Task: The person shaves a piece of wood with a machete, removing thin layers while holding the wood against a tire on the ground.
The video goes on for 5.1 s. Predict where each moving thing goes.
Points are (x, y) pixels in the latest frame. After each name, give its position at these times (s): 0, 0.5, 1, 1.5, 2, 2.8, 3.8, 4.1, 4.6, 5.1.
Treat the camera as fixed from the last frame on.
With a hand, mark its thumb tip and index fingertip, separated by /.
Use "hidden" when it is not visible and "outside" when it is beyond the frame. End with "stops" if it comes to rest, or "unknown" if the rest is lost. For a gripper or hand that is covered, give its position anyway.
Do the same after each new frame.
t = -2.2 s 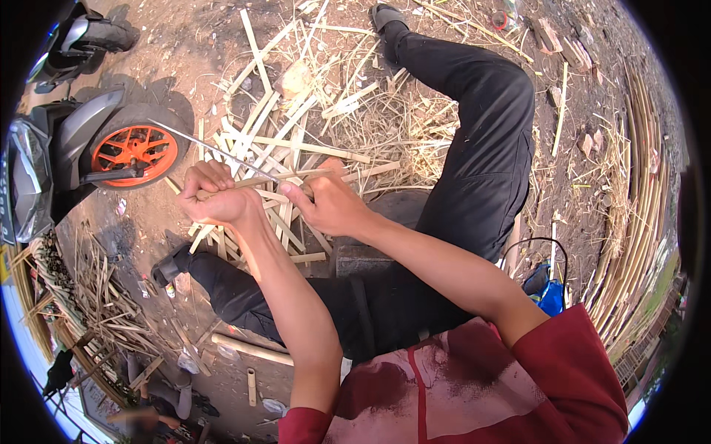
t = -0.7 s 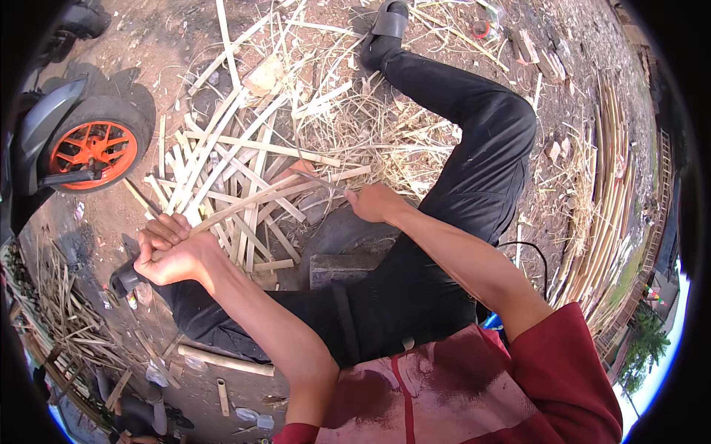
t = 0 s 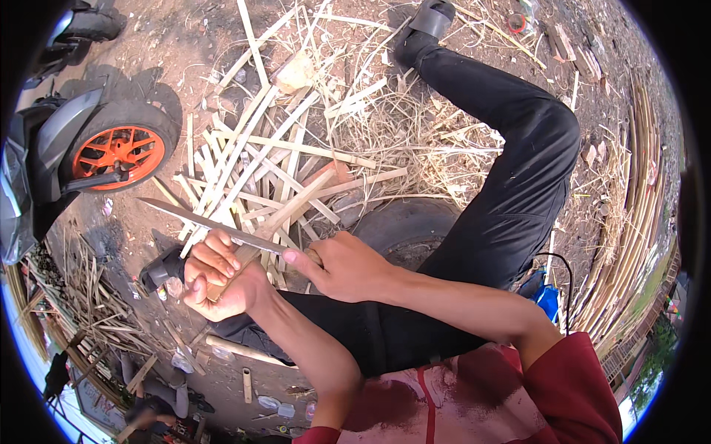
machete with wooden handle: (237, 235) (276, 195) (241, 204) (253, 213) (276, 209) (306, 195) (286, 171) (287, 172) (341, 195) (301, 194)
flat bamboo strip: (276, 220) (272, 217) (290, 213) (291, 218) (288, 225) (275, 209) (279, 216) (271, 216) (276, 222) (294, 233)
left hand: (193, 283)/(217, 285) (179, 257)/(217, 260) (177, 268)/(218, 283) (186, 266)/(220, 280) (187, 265)/(217, 282) (165, 215)/(197, 222) (156, 222)/(186, 225) (149, 253)/(166, 247) (148, 272)/(170, 269) (208, 306)/(245, 296)
right hand: (296, 242)/(332, 262) (323, 220)/(347, 254) (304, 238)/(330, 263) (311, 247)/(332, 266) (314, 237)/(342, 254) (325, 196)/(352, 217) (331, 189)/(357, 212) (328, 198)/(359, 222) (363, 200)/(389, 222) (332, 210)/(356, 226)

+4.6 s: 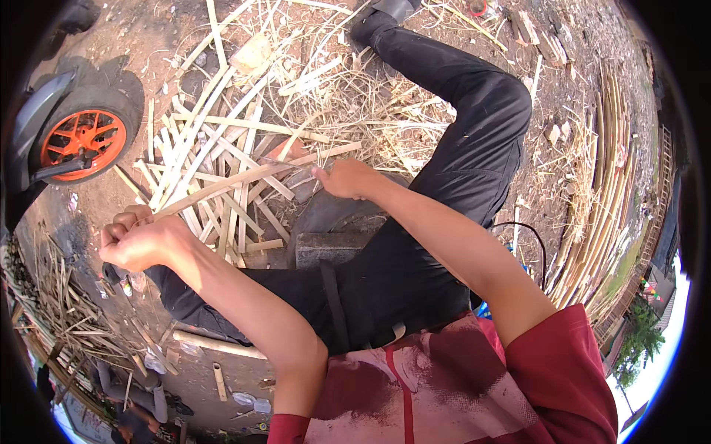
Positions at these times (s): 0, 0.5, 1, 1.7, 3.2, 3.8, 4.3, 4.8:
machete with wooden handle: (294, 165) (254, 166) (285, 168) (218, 181) (257, 236) (209, 84) (201, 221) (220, 225)
flat bamboo strip: (224, 184) (238, 187) (298, 233) (234, 195) (269, 223) (139, 224) (206, 157) (231, 194)
left hand: (101, 238)/(121, 234) (151, 263)/(189, 255) (314, 264)/(310, 254) (254, 262)/(266, 293) (288, 307)/(298, 331) (138, 242)/(165, 232) (219, 234)/(250, 245) (246, 278)/(268, 293)
right hand: (317, 169)/(344, 193) (285, 180)/(310, 197) (279, 199)/(288, 207) (305, 132)/(308, 120) (332, 171)/(332, 157) (274, 130)/(282, 119) (289, 199)/(286, 171) (308, 202)/(303, 174)

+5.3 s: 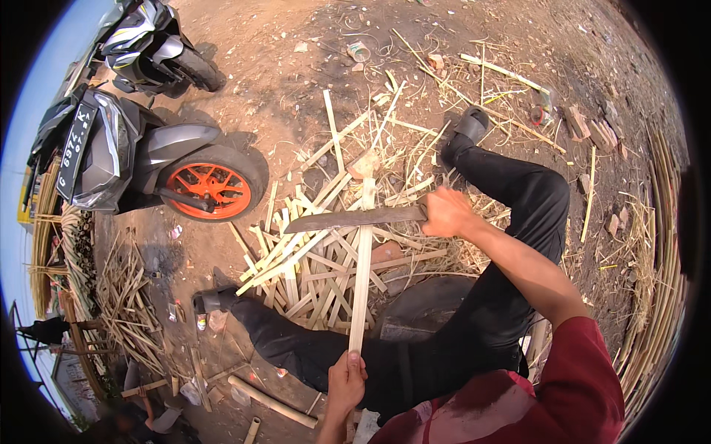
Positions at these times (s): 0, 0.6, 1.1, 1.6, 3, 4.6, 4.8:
machete with wooden handle: (369, 216) (350, 246) (362, 216) (350, 303) (347, 185) (353, 300) (374, 199)
flat bamboo strip: (362, 283) (359, 306) (338, 293) (365, 278) (365, 231) (362, 226) (375, 254)
left hand: (352, 352)/(362, 368) (358, 358)/(368, 372) (336, 342)/(352, 359) (361, 337)/(374, 358) (368, 317)/(373, 326) (402, 337)/(385, 345) (399, 365)/(382, 370)
right hand: (431, 226)/(435, 217) (412, 262)/(416, 247) (421, 242)/(421, 229) (419, 285)/(415, 263) (377, 242)/(390, 240) (425, 273)/(426, 258) (437, 215)/(441, 205)

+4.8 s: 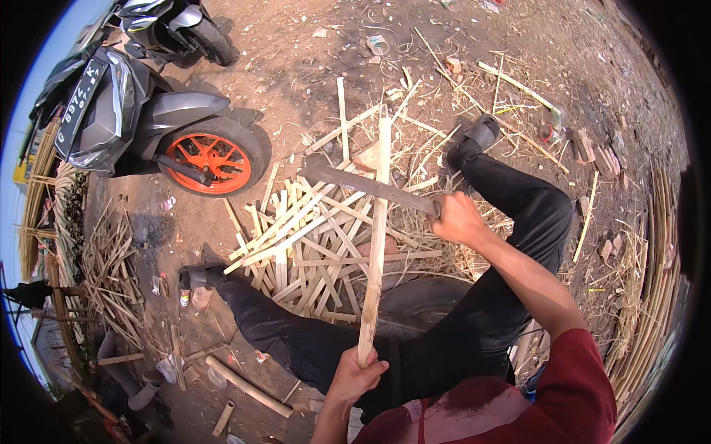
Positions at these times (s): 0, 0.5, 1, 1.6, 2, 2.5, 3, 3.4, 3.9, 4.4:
machete with wooden handle: (381, 190) (341, 308) (399, 161) (433, 127) (362, 144) (391, 304) (396, 225) (371, 252) (366, 234) (348, 252)
flat bamboo strip: (378, 244) (360, 204) (359, 239) (361, 228) (371, 179) (387, 279) (349, 234) (374, 238) (363, 259) (350, 270)
left hand: (389, 360)/(371, 364) (357, 298)/(371, 320) (360, 319)/(373, 340) (359, 329)/(376, 347) (359, 283)/(367, 283) (370, 329)/(379, 311) (365, 282)/(357, 283) (388, 329)/(369, 332) (348, 325)/(364, 341) (346, 320)/(360, 342)
right hand: (443, 214)/(447, 205) (417, 296)/(418, 281) (441, 210)/(445, 206) (430, 178)/(429, 192) (377, 224)/(382, 221) (415, 259)/(400, 252) (455, 243)/(457, 229) (436, 238)/(440, 225) (431, 253)/(440, 246) (408, 249)/(414, 233)

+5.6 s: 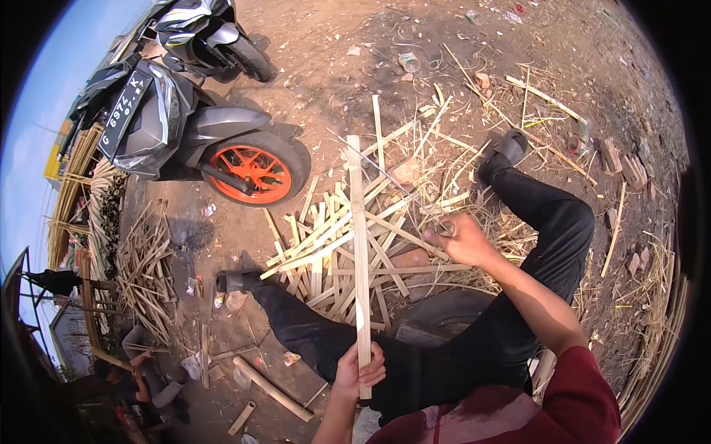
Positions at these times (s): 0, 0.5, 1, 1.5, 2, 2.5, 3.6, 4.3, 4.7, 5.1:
machete with wooden handle: (391, 180) (380, 180) (369, 209) (417, 207) (525, 168) (376, 282) (452, 146) (409, 202) (351, 330) (349, 315)
flat bamboo strip: (361, 264) (353, 259) (354, 230) (424, 277) (427, 196) (413, 243) (377, 292) (370, 274) (370, 264) (373, 269)
left hand: (361, 342)/(377, 358) (356, 339)/(380, 351) (383, 285)/(395, 278) (386, 271)/(381, 253) (410, 235)/(420, 243) (405, 289)/(414, 299) (363, 352)/(372, 365) (360, 330)/(379, 332) (368, 333)/(386, 347) (370, 333)/(385, 352)
right hand: (429, 230)/(440, 228) (409, 249)/(417, 250) (395, 282)/(399, 281) (443, 278)/(443, 276) (500, 211)/(506, 231) (447, 280)/(452, 268) (479, 189)/(485, 185) (465, 232)/(471, 225) (422, 317)/(414, 298) (421, 302)/(418, 280)

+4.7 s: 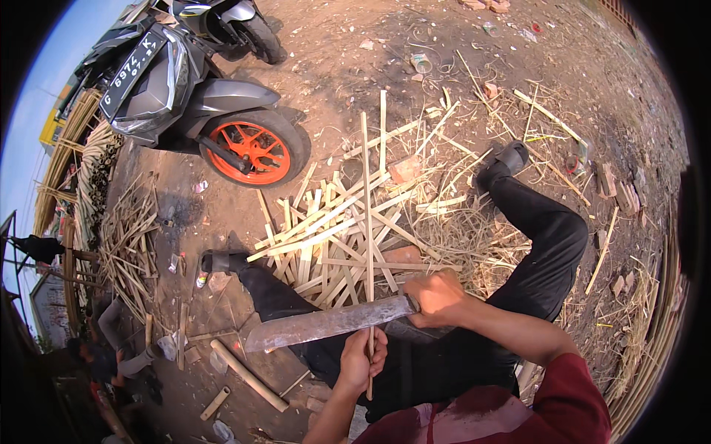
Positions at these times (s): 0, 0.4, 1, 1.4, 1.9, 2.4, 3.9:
machete with wooden handle: (342, 320) (341, 304) (439, 166) (405, 214) (384, 245) (357, 303) (434, 180)
flat bamboo strip: (369, 253) (372, 259) (380, 290) (375, 306) (368, 309) (371, 285) (384, 303)
left hand: (362, 323)/(379, 339) (364, 323)/(377, 344) (357, 364)/(362, 386) (361, 362)/(367, 383) (357, 369)/(364, 389) (356, 349)/(368, 372) (368, 383)/(367, 393)
right hand: (416, 311)/(408, 291) (415, 297)/(414, 274) (467, 213)/(473, 210) (460, 232)/(464, 223) (447, 249)/(449, 238) (423, 301)/(426, 286) (469, 228)/(476, 224)

